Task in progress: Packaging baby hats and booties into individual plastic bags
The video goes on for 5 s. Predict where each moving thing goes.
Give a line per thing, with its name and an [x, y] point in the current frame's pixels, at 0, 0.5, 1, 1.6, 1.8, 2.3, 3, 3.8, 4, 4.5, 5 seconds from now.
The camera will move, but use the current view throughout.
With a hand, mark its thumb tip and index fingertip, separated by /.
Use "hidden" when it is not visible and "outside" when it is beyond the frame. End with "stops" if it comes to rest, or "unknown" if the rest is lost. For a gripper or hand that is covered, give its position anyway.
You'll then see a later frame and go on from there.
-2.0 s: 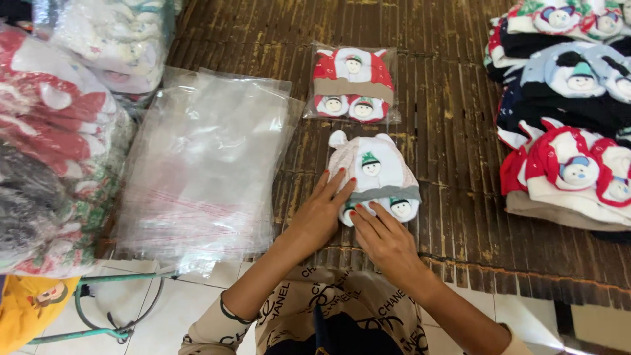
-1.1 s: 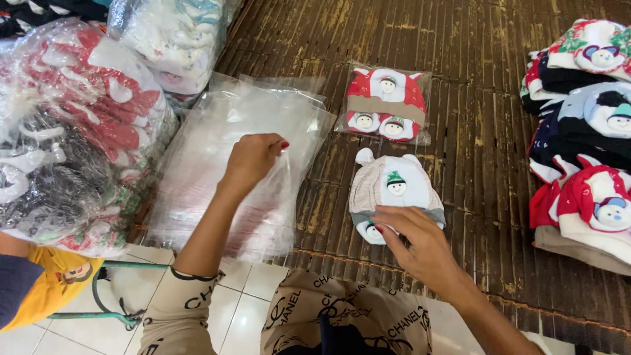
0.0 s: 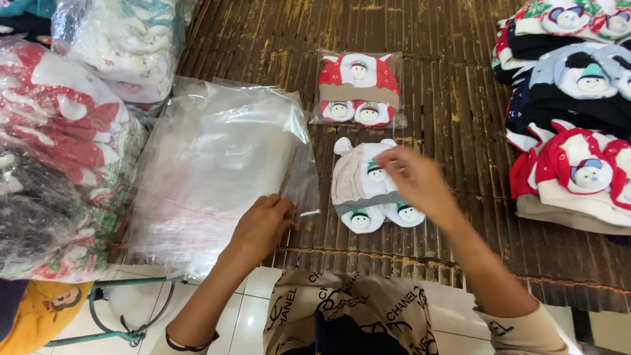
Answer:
beige and white baby hat with booties: [370, 183] [372, 185] [397, 218] [405, 213] [404, 206] [483, 205] [425, 215] [395, 190] [399, 187] [393, 203] [407, 210]
clear plastic bag: [246, 168] [269, 148] [326, 104] [352, 163] [355, 165] [349, 158] [350, 158] [363, 144] [363, 165] [364, 174] [395, 165]
left hand: [289, 225]/[289, 212] [286, 198]/[292, 183] [339, 178]/[353, 159] [393, 198]/[397, 182] [382, 192]/[390, 179] [367, 177]/[389, 157] [387, 176]/[400, 164] [410, 194]/[421, 174] [420, 207]/[437, 185] [404, 207]/[417, 188] [408, 269]/[415, 210]
right hand: [386, 165]/[378, 158] [380, 201]/[399, 184] [416, 207]/[419, 175] [387, 267]/[394, 217] [408, 246]/[400, 220] [502, 258]/[500, 220] [431, 240]/[427, 218] [397, 226]/[400, 211] [397, 222]/[404, 206] [418, 220]/[448, 180] [435, 234]/[456, 206]

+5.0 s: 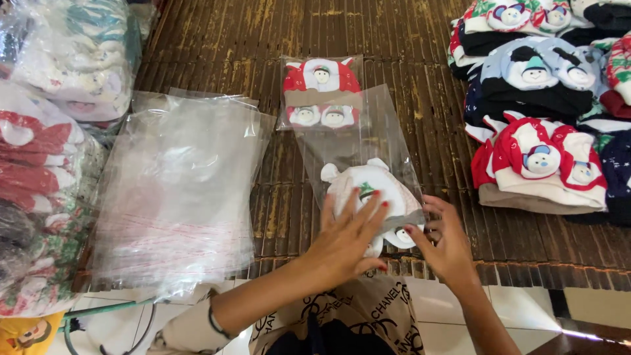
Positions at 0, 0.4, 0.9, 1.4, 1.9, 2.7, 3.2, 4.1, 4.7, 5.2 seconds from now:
beige and white baby hat with booties: [371, 202] [370, 192] [369, 188] [373, 197] [373, 215] [375, 211] [358, 190] [356, 198] [347, 183] [348, 191]
clear plastic bag: [361, 161] [363, 154] [364, 161] [373, 169] [366, 187] [364, 186] [339, 170] [345, 187] [349, 192] [352, 205]
left hand: [382, 261]/[385, 203] [341, 229]/[356, 210] [350, 224]/[358, 204] [357, 229]/[370, 201] [368, 239]/[365, 208] [366, 256]/[378, 223] [334, 253]/[370, 210] [344, 236]/[341, 219] [349, 247]/[336, 222] [330, 264]/[325, 230]
right hand: [407, 225]/[425, 196] [409, 226]/[404, 207] [390, 225]/[392, 199] [379, 259]/[380, 235] [358, 278]/[369, 236] [372, 267]/[374, 242] [366, 234]/[357, 210] [374, 231]/[367, 192] [344, 244]/[330, 195] [343, 263]/[349, 217]

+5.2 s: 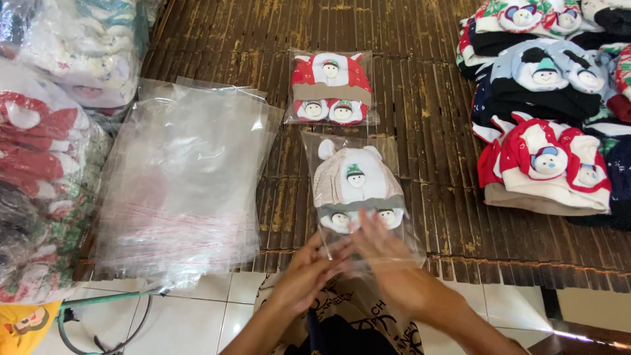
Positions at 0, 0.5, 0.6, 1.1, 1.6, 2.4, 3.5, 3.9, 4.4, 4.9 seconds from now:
beige and white baby hat with booties: [356, 185] [363, 189] [362, 187] [356, 186] [359, 169] [339, 182] [334, 73] [338, 64] stops
clear plastic bag: [359, 200] [366, 209] [362, 207] [354, 205] [359, 173] [339, 186] [334, 73] [337, 64] stops
red baby hat with white brim: [553, 168] [553, 168] [553, 168] [553, 168] [553, 168] [553, 168] [553, 168] [553, 168] [552, 157] [544, 129]
red baby bootie with blue-eared face: [543, 152] [543, 152] [543, 152] [543, 152] [543, 152] [543, 152] [543, 152] [543, 152] [547, 134] [459, 160]
left hand: [335, 258]/[330, 224] [316, 232]/[296, 188] [313, 230]/[298, 187] [310, 231]/[294, 189] [301, 196]/[303, 172] [295, 191]/[278, 168] [304, 106]/[303, 83] [323, 118]/[322, 85] [368, 192]/[383, 177] [365, 189]/[383, 189]
right hand: [350, 258]/[356, 212] [418, 215]/[410, 228] [412, 218]/[407, 224] [407, 230]/[403, 232] [424, 195]/[420, 190] [378, 213]/[387, 189] [369, 92]/[369, 77] [449, 169]/[445, 145] [562, 172]/[558, 144] [577, 131]/[585, 117]

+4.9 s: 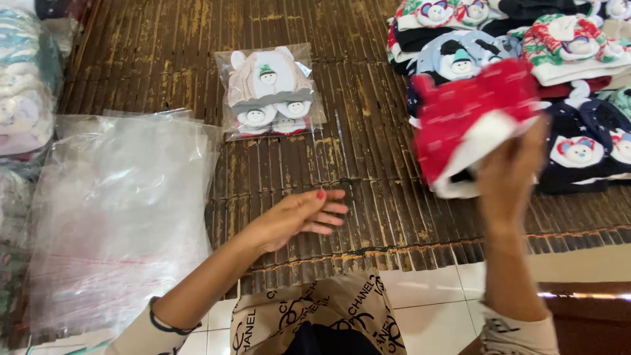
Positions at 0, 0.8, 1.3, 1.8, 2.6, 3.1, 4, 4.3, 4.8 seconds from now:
red baby hat with white brim: [475, 123] [311, 201] [317, 194] [317, 194] [306, 196] [315, 187] [315, 192] stops
red baby bootie with blue-eared face: [413, 156] [291, 209] [298, 202] [291, 202] [341, 176] [307, 223] [304, 230] stops
red baby bootie with blue-eared face: hidden [329, 194] [337, 188] [374, 163] [374, 166] stops
left hand: [325, 198]/[344, 195] [284, 218]/[272, 169] [288, 208]/[289, 195] [274, 212]/[274, 207] [299, 229]/[299, 214] [295, 204]/[296, 201] [296, 241]/[290, 223] [296, 230]/[294, 224] [293, 229]/[290, 218]
right hand: [503, 122]/[507, 109] [347, 218]/[339, 193] [338, 214]/[332, 191] [375, 190]/[373, 174] [373, 160]/[360, 166] [321, 241]/[306, 228] [322, 244]/[316, 228] [312, 237]/[308, 232] [313, 250]/[310, 246]

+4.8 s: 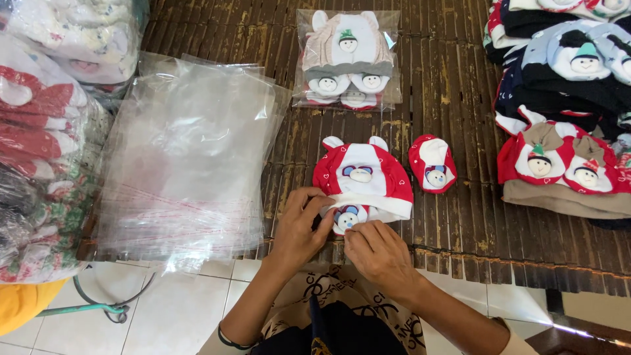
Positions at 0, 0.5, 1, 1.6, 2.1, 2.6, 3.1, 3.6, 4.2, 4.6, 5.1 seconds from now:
red baby bootie with blue-eared face: [347, 219] [348, 223] [351, 226] [356, 230] [356, 230] [356, 230] [356, 230] [354, 223] stops
red baby bootie with blue-eared face: [433, 164] [433, 164] [435, 157] [385, 209] [387, 215] [389, 220] [389, 220] [387, 218] [387, 220] [388, 218] [384, 228]
left hand: [332, 213]/[331, 201] [331, 216]/[334, 207] [371, 214]/[374, 204] [364, 187]/[369, 186] [384, 196]/[384, 195] [374, 202]/[383, 201] [358, 207]/[373, 201] [340, 236]/[346, 225] [332, 231]/[344, 223] [335, 229]/[346, 224] [333, 240]/[337, 229]
right hand: [349, 238]/[348, 234] [347, 248]/[344, 240] [427, 194]/[428, 163] [392, 238]/[382, 228] [379, 227]/[371, 209] [390, 230]/[392, 227] [391, 236]/[392, 224] [389, 226]/[388, 222] [393, 238]/[392, 226] [392, 232]/[384, 225] [383, 248]/[378, 237]

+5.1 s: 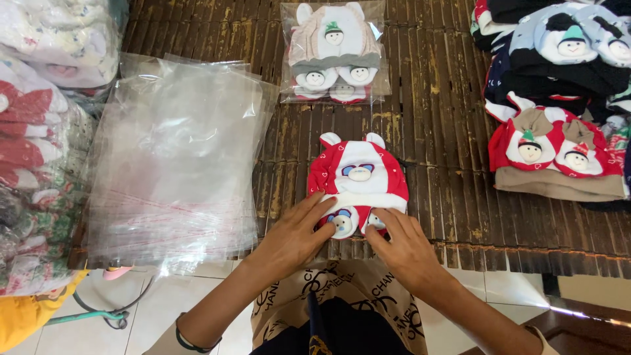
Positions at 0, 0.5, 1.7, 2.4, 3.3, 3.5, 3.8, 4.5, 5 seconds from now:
red baby hat with white brim: [358, 176] [358, 176] [358, 176] [358, 176] [373, 190] [386, 193] [384, 193] [391, 193] [376, 203]
red baby bootie with blue-eared face: [342, 222] [342, 212] [340, 216] [340, 216] [373, 241] [394, 245] [397, 244] [409, 240] hidden
red baby bootie with blue-eared face: [376, 222] [377, 209] [378, 212] [378, 212] [412, 223] [426, 225] [424, 221] [425, 219] [419, 226]
clear plastic bag: [181, 160] [181, 160] [201, 151] [316, 143] [299, 132] [329, 161] [332, 160] [308, 160] [302, 167]
left hand: [325, 237]/[328, 226] [326, 224]/[328, 217] [231, 144]/[238, 143] [329, 203]/[337, 192] [318, 164]/[322, 161] [371, 189]/[372, 186] [381, 200]/[380, 191] [334, 170]/[348, 158] [337, 177]/[344, 179]
right hand: [376, 242]/[370, 232] [376, 233]/[372, 217] [379, 212]/[370, 192] [374, 170]/[372, 176] [405, 203]/[407, 176] [422, 202]/[437, 166] [401, 219]/[398, 200] [407, 224]/[404, 211] [400, 235]/[399, 223]

